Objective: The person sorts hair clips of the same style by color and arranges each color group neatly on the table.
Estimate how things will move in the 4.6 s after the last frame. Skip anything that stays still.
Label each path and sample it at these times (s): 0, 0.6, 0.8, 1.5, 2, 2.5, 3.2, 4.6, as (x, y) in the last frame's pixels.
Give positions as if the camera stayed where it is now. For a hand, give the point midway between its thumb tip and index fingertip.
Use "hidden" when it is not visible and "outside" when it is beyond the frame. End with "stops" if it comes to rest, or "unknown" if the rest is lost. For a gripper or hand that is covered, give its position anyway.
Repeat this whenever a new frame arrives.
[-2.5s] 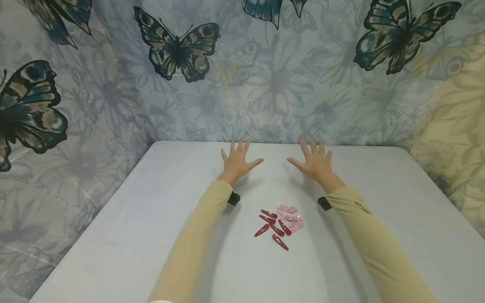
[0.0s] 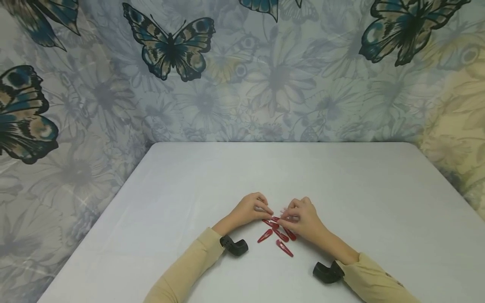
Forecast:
red snap hair clip: (273, 218) (273, 217) (272, 216) (270, 207) (268, 205) (260, 198) (247, 188) (243, 187)
left hand: (278, 216) (277, 218) (276, 217) (276, 209) (275, 206) (267, 197) (255, 187) (250, 185)

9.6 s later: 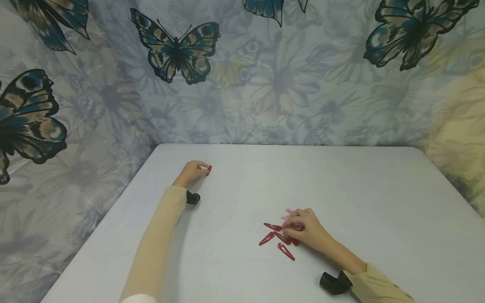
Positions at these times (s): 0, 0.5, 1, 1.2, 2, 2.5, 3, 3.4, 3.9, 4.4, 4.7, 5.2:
red snap hair clip: (273, 226) (273, 226) (273, 226) (273, 226) (272, 225) (275, 220) (279, 211) (276, 203) (265, 191) (244, 177) (239, 174) (234, 167)
right hand: (290, 232) (290, 233) (289, 233) (287, 231) (285, 231) (286, 223) (287, 210) (284, 198) (271, 189) (249, 176) (244, 172) (239, 166)

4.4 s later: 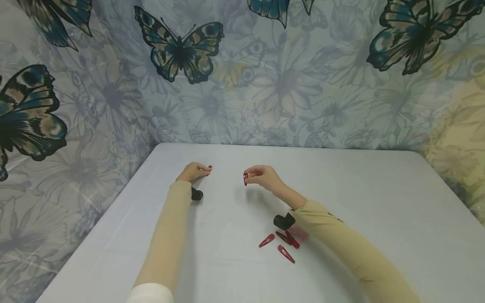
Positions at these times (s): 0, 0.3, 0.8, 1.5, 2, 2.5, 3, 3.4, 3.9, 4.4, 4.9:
red snap hair clip: (246, 178) (240, 175) (235, 168) (225, 170) (220, 172) stops
right hand: (251, 177) (246, 173) (240, 167) (231, 169) (226, 170) (225, 171) (224, 169) (224, 171) (226, 168) (229, 159) (238, 154)

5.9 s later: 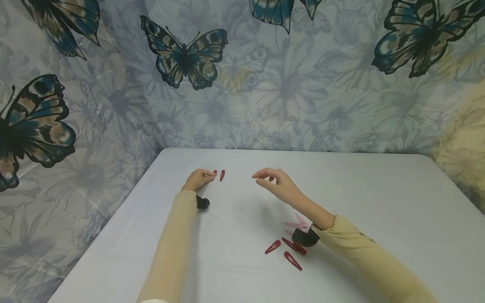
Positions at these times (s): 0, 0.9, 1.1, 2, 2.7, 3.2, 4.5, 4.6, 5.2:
red snap hair clip: (293, 260) (293, 260) (293, 260) (293, 260) (292, 260) (291, 260) (294, 252) (295, 252) (290, 235)
right hand: (261, 180) (288, 216) (290, 223) (295, 248) (298, 262) (297, 263) (299, 250) (298, 248) (296, 234)

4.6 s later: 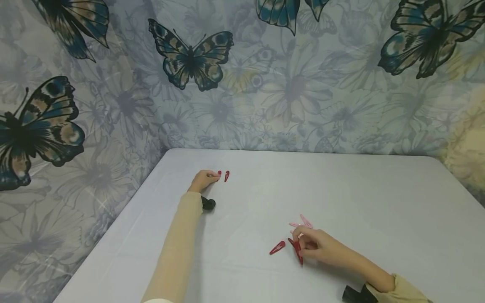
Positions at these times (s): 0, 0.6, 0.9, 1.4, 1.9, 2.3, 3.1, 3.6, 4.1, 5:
red snap hair clip: (299, 253) (294, 236) (288, 228) (270, 204) (255, 190) (249, 182) (239, 176) (236, 175) stops
right hand: (303, 250) (301, 235) (295, 226) (277, 202) (261, 188) (255, 181) (245, 174) (242, 174) (242, 175) (241, 168)

